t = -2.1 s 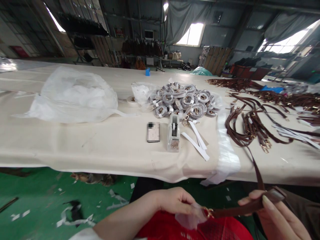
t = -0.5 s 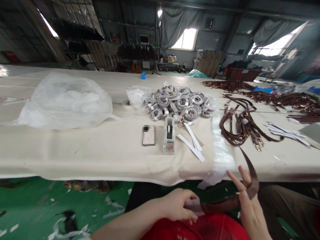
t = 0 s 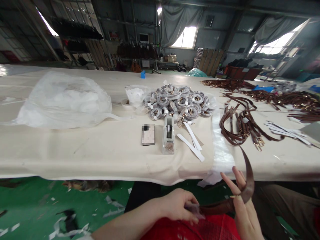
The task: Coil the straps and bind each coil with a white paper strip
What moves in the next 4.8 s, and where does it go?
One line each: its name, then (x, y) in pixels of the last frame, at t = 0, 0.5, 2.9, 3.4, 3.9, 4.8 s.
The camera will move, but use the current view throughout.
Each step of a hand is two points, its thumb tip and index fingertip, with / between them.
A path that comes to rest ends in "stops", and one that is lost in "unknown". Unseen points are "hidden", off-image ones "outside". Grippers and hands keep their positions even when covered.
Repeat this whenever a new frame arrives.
brown leather strap: (236, 201) (236, 199) (233, 191) (244, 192) (256, 195) (263, 221)
clear plastic sleeve: (194, 211) (195, 211) (204, 205) (205, 207) (206, 209) (204, 219)
left hand: (201, 233)/(199, 212) (201, 218)/(200, 219) (199, 199)/(194, 217) unknown
right hand: (237, 196)/(223, 176) (229, 196)/(224, 175) (232, 189)/(220, 186) unknown

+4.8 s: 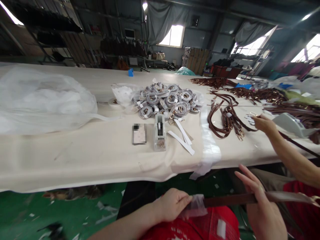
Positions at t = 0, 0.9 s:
brown leather strap: (242, 199) (261, 151)
clear plastic sleeve: (195, 207) (229, 168)
left hand: (193, 197)/(183, 212) (224, 156)/(214, 177)
right hand: (249, 190)/(236, 174) (281, 123)/(253, 121)

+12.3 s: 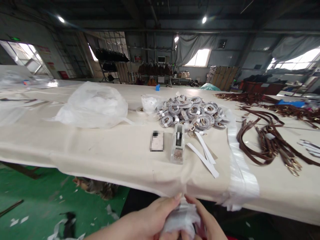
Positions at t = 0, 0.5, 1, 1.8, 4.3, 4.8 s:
brown leather strap: (182, 221) (175, 188) (190, 211) (185, 227) hidden hidden
clear plastic sleeve: (182, 220) (175, 188) (190, 211) (185, 227) hidden hidden
white paper strip: (203, 160) (203, 160) (203, 160) (203, 160) (196, 153) (191, 157)
left hand: (180, 191)/(190, 230) (166, 164)/(185, 176) (196, 239)/(185, 216) (180, 190)/(191, 222) unknown

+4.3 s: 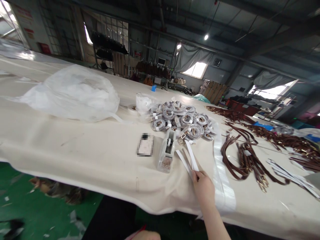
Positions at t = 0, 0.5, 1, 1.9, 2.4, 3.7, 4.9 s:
white paper strip: (185, 163) (180, 168) (180, 168) (179, 167) (178, 167) (179, 168) outside
right hand: (196, 171)/(194, 174) (186, 183)/(186, 183) (187, 183)/(186, 183) (188, 181)/(187, 185) (187, 180)/(187, 186) (187, 181)/(187, 186) (209, 221)/(201, 209)

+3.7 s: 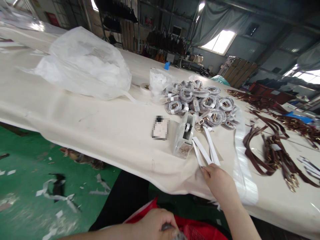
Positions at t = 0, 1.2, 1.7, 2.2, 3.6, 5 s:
brown leather strap: (176, 234) outside outside outside outside outside
clear plastic sleeve: (176, 234) outside outside outside outside outside
white paper strip: (198, 155) outside outside outside outside outside
left hand: (175, 234)/(177, 237) (176, 233)/(174, 238) (179, 235)/outside (180, 238)/outside outside outside
right hand: (204, 169)/(203, 174) (234, 217)/(223, 201) outside outside outside (182, 234)/outside

